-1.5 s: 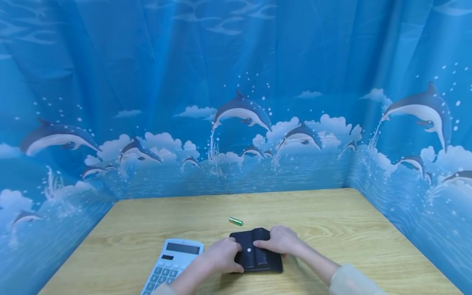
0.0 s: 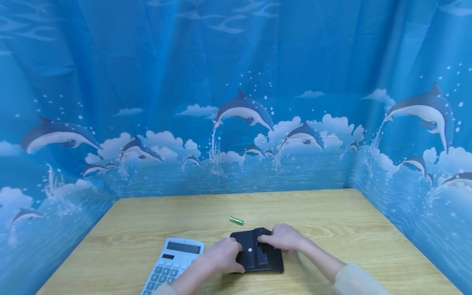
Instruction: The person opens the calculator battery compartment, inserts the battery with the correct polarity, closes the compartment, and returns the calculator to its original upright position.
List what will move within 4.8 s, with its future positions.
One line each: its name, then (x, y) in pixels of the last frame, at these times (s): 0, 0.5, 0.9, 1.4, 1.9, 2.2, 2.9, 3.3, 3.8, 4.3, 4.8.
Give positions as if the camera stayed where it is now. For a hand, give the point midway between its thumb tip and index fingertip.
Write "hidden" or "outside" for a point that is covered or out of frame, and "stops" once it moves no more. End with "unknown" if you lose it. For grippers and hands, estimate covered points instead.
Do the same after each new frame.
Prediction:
black battery cover: (265, 243) (267, 244) (269, 243) (279, 236) (294, 225) (297, 224) (295, 231) hidden hidden hidden hidden
right hand: (266, 244) (268, 241) (272, 241) (279, 235) (296, 226) (298, 228) (297, 234) (285, 228) (257, 223) (245, 221) (243, 226)

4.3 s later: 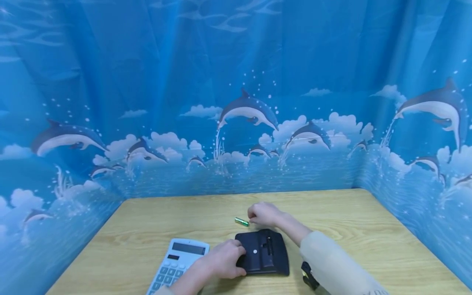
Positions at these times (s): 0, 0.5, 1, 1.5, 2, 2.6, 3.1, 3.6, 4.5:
green battery: (242, 222) (242, 222) (244, 223) (247, 221) (251, 220) (257, 214) (264, 210) (271, 210) (275, 217)
right hand: (250, 222) (248, 227) (250, 225) (253, 225) (256, 222) (259, 214) (267, 209) (273, 207) (275, 209)

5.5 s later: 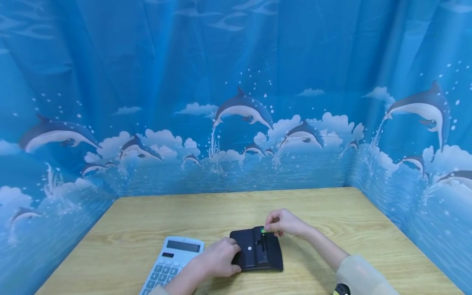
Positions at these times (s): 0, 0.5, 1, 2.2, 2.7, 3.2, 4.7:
green battery: (264, 232) (266, 238) (266, 239) stops

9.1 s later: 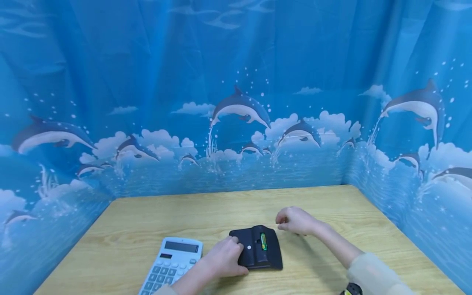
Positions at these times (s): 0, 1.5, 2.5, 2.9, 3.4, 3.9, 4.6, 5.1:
black battery cover: hidden (296, 229) (293, 228) (292, 228) (291, 229) (284, 228) (272, 235) (268, 237)
right hand: (277, 226) (297, 228) (291, 232) (289, 233) (289, 235) (282, 229) (270, 235) (265, 238)

